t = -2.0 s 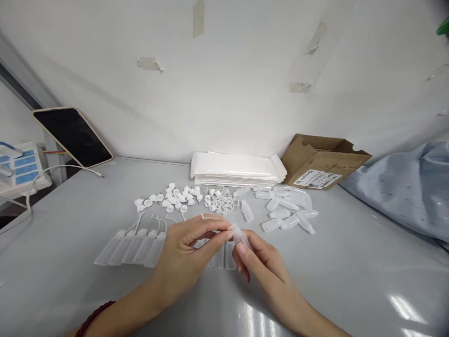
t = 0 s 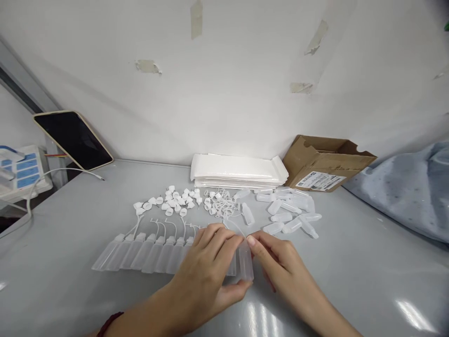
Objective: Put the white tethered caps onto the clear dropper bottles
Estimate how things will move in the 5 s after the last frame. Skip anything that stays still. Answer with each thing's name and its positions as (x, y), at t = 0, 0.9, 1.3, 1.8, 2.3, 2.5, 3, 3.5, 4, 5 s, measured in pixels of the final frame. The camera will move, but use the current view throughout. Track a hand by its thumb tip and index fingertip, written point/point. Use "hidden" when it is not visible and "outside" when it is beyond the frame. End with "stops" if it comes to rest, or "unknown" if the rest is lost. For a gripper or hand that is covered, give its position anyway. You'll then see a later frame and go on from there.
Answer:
clear dropper bottle: (247, 213) (247, 213) (247, 213) (248, 213) (255, 221) (255, 221) (263, 226) (262, 221) (251, 227) (255, 219)
white tethered cap: hidden hidden hidden hidden hidden hidden (200, 195) (209, 199) (208, 200) (211, 196)
left hand: (242, 270)/(249, 246) (240, 272)/(243, 248) (244, 272)/(241, 243) (203, 215)/(210, 214) (213, 209)/(218, 203) (212, 209)/(216, 209) (203, 191)/(205, 197) (210, 199)/(212, 203) (210, 200)/(210, 205) (210, 195)/(210, 198)
right hand: (247, 238)/(245, 259) (248, 243)/(243, 255) (252, 242)/(244, 250) (253, 218)/(244, 214) (257, 222)/(254, 221) (257, 222)/(253, 219) (261, 219)/(260, 213) (263, 220)/(261, 212) (253, 228)/(251, 220) (255, 220)/(255, 212)

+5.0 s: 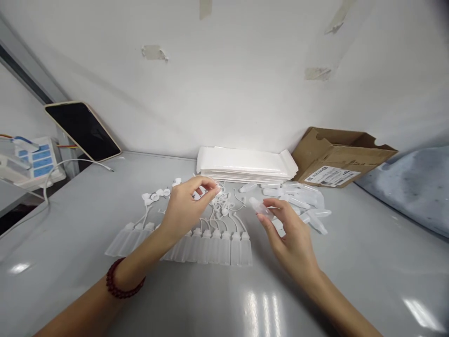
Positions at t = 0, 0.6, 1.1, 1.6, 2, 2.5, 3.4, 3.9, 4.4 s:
clear dropper bottle: (264, 212) (256, 217) (240, 221) (220, 209) (232, 194) (251, 226) (255, 231) (250, 234) (258, 227)
white tethered cap: (217, 188) (223, 192) (224, 193) (213, 181) (219, 189) (242, 216) (246, 226) (247, 224) (257, 214)
left hand: (216, 187)/(217, 190) (223, 193)/(225, 194) (227, 193)/(223, 193) (214, 181)/(212, 183) (219, 193)/(222, 194) (238, 220)/(248, 222) (246, 233)/(248, 227) (250, 229)/(247, 245) (249, 243)/(259, 219)
right hand: (262, 214)/(262, 205) (257, 222)/(250, 211) (240, 228)/(232, 218) (220, 215)/(215, 211) (234, 200)/(229, 194) (248, 231)/(242, 221) (257, 239)/(248, 214) (246, 242)/(240, 216) (254, 231)/(251, 215)

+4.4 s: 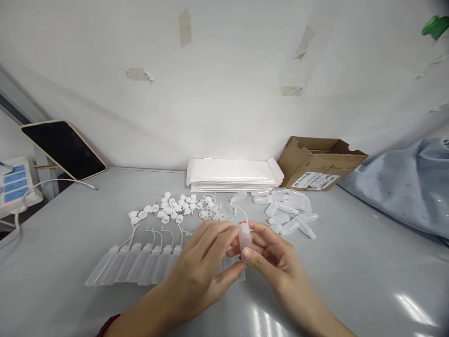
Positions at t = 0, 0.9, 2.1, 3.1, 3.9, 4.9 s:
clear dropper bottle: (246, 242) (241, 260) (252, 271) (249, 266) (250, 270) (250, 270)
white tethered cap: (244, 227) (242, 242) (251, 253) (246, 248) stops
white tethered cap: hidden hidden hidden hidden (211, 225) (213, 216)
left hand: (240, 257)/(246, 232) (239, 260)/(246, 241) (263, 283)/(247, 253) (210, 220)/(215, 214) (203, 226)/(215, 229) (212, 217)/(217, 220)
right hand: (242, 246)/(240, 229) (237, 252)/(241, 254) (249, 251)/(255, 269) (252, 260)/(242, 252) (270, 237)/(263, 233) (281, 231)/(273, 220)

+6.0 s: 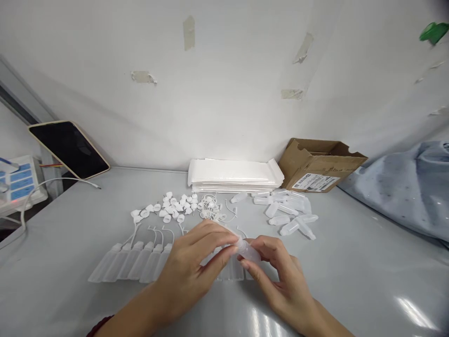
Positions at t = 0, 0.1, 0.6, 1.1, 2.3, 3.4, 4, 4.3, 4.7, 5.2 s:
clear dropper bottle: (249, 252) (249, 253) (248, 254) (247, 255) (273, 250) (256, 264) stops
white tethered cap: (239, 242) (239, 243) (238, 249) (241, 244) (270, 234) (253, 247) stops
clear dropper bottle: (279, 221) (279, 221) (279, 221) (279, 221) (279, 221) (279, 221) (278, 222) (278, 224) (276, 229) (274, 235)
white tethered cap: hidden hidden hidden hidden hidden hidden hidden hidden (231, 226) (207, 198)
left hand: (231, 245)/(244, 246) (233, 247)/(245, 247) (235, 248)/(246, 252) (235, 252)/(242, 252) (250, 271)/(249, 239) (221, 233)/(225, 218) (213, 217)/(214, 216) (217, 213)/(219, 218) (216, 226)/(229, 231) (206, 200)/(211, 201)
right hand: (249, 261)/(246, 249) (249, 261)/(247, 249) (248, 262)/(247, 247) (245, 260)/(239, 240) (265, 241)/(269, 243) (263, 242)/(260, 244) (282, 224)/(269, 220) (282, 224)/(267, 218) (272, 228)/(261, 217) (269, 232)/(259, 220)

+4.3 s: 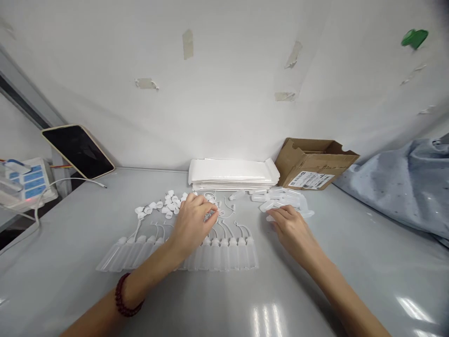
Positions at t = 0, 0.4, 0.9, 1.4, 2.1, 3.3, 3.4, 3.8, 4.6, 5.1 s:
clear dropper bottle: (272, 218) (267, 220) (266, 225) (254, 231) (246, 240) (241, 257) (241, 257) (249, 259) (264, 253) (262, 255)
white tethered cap: hidden (228, 219) (206, 194) (217, 205) (243, 236) (242, 243) (243, 242) (248, 239) (262, 236) (260, 239)
left hand: (216, 209)/(218, 214) (214, 219)/(226, 223) (205, 196)/(209, 196) (217, 210)/(221, 210) (235, 240)/(248, 237) (251, 261)/(242, 240) (252, 266)/(243, 242) (249, 270)/(249, 243) (269, 266)/(259, 243) (267, 268)/(257, 246)
right hand: (277, 219)/(264, 214) (267, 221)/(255, 211) (263, 225)/(254, 214) (256, 235)/(252, 222) (248, 248)/(243, 230) (240, 242)/(240, 243) (238, 242)/(238, 246) (247, 238)/(238, 245) (267, 233)/(274, 252) (266, 239)/(271, 257)

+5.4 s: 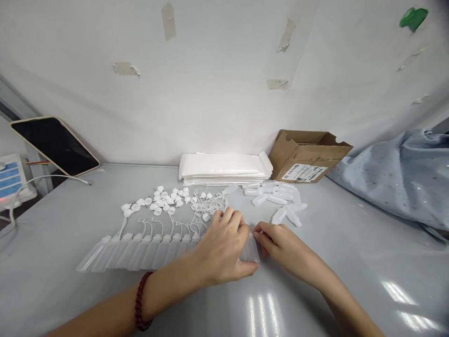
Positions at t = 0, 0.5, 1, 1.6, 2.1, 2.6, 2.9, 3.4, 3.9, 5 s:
clear dropper bottle: (260, 199) (260, 199) (260, 199) (258, 200) (260, 199) (245, 221) (227, 243) (228, 244) (229, 249) (266, 241)
white tethered cap: hidden hidden hidden hidden (212, 198) (209, 223) (215, 230) (223, 232) (230, 231) (263, 227)
left hand: (256, 264)/(248, 240) (198, 205)/(199, 217) (208, 213)/(217, 216) (210, 210)/(209, 222) (211, 197)/(216, 200) (203, 221)/(210, 226) (208, 228)/(213, 235) (210, 244)/(223, 241) (216, 252)/(230, 238) (220, 246)/(231, 227)
right hand: (257, 233)/(263, 249) (264, 218)/(270, 234) (263, 206)/(254, 199) (272, 213)/(252, 204) (266, 206)/(256, 206) (248, 225)/(248, 217) (230, 250)/(227, 240) (232, 248)/(228, 228) (229, 249)/(230, 236) (261, 226)/(267, 241)

